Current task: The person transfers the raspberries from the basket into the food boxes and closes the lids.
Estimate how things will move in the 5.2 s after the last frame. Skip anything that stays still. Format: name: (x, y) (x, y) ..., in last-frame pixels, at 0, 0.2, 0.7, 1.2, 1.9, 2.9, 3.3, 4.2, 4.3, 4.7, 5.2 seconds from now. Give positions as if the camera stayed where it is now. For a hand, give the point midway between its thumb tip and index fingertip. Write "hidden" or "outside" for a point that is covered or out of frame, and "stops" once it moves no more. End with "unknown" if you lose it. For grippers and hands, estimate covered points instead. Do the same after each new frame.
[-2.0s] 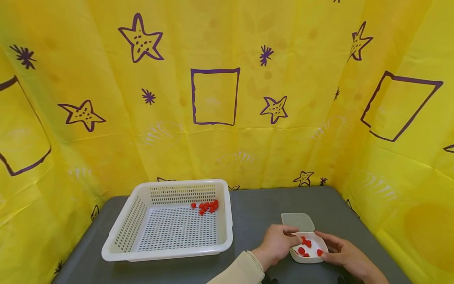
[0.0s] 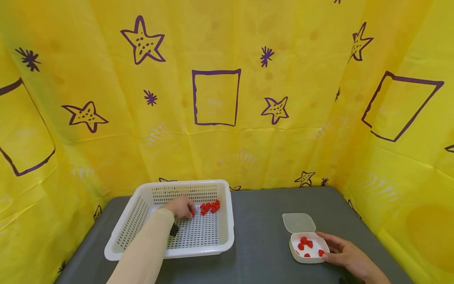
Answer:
red raspberry: (194, 212) (193, 212) (199, 181) (250, 188) (296, 238) (299, 244) stops
left hand: (188, 218) (188, 217) (197, 182) (250, 189) (297, 241) (307, 242) (292, 204) (206, 201) (205, 205) (202, 214) (201, 219)

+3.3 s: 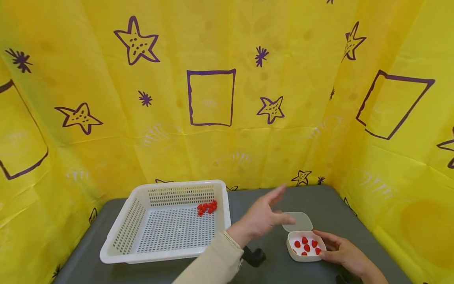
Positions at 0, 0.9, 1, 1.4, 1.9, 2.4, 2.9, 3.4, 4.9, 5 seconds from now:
red raspberry: (200, 213) (200, 213) (200, 213) (200, 213) (199, 213) (197, 214) (205, 206) (212, 201) (292, 236) (293, 239)
left hand: (288, 203) (203, 201) (202, 206) (199, 215) (198, 220) (194, 221) (202, 210) (210, 203) (291, 239) (292, 242)

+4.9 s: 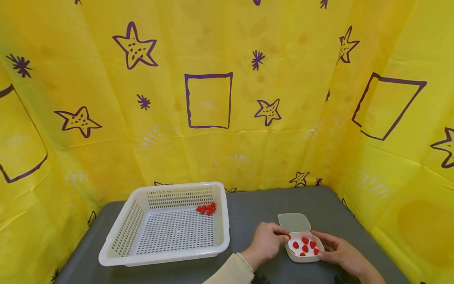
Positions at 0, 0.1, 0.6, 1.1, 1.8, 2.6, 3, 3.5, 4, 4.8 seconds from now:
red raspberry: (289, 237) (290, 240) (294, 247) (297, 254) stops
red raspberry: (209, 212) (209, 212) (209, 212) (209, 212) (209, 214) (209, 215) (208, 221) (222, 201) (264, 213) (291, 240)
left hand: (288, 240) (290, 242) (292, 245) (298, 245) (253, 197) (207, 217) (206, 225) (219, 205) (263, 215) (291, 244)

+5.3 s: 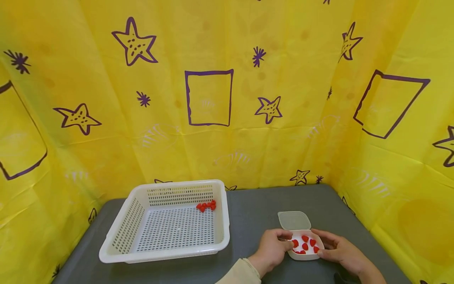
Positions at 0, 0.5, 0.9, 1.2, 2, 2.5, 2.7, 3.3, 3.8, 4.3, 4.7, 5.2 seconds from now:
red raspberry: (213, 207) (213, 207) (213, 207) (213, 207) (212, 210) (213, 217) (212, 213) (219, 189) (279, 216) (298, 236) stops
left hand: (294, 243) (290, 218) (231, 174) (215, 195) (211, 207) (210, 219) (209, 215) (219, 189) (278, 218) (297, 239) (289, 221) (216, 189)

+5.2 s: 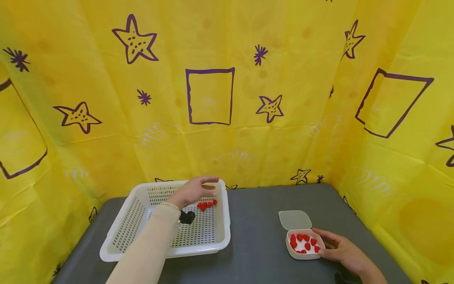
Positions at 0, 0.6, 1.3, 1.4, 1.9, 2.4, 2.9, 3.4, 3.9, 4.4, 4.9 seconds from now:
red raspberry: (203, 208) (202, 210) (207, 205) (208, 206) (243, 197) (290, 228) (297, 239) (304, 245) stops
red raspberry: (199, 205) (199, 205) (199, 205) (199, 205) (199, 205) (199, 205) (199, 205) (199, 205) (199, 205) (199, 205) (200, 215)
left hand: (216, 188) (200, 213) (203, 211) (204, 210) (241, 197) (289, 228) (296, 236) (277, 204) (205, 192) (201, 198) (198, 218)

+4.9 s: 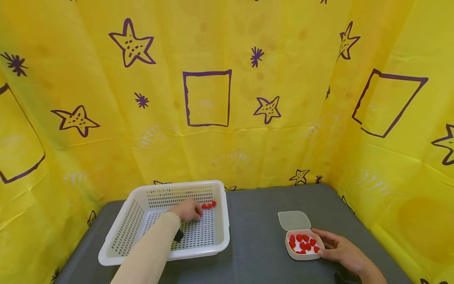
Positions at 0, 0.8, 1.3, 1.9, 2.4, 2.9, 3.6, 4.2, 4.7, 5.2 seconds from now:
red raspberry: (199, 217) (246, 201) (285, 229) (296, 241) stops
red raspberry: (209, 206) (209, 206) (209, 206) (209, 206) (209, 206) (209, 206) (210, 205) (222, 187) (291, 223) (296, 244)
left hand: (197, 220) (246, 203) (285, 232) (297, 240) (291, 217) (218, 185) (207, 211) (222, 193) (290, 226) (298, 242)

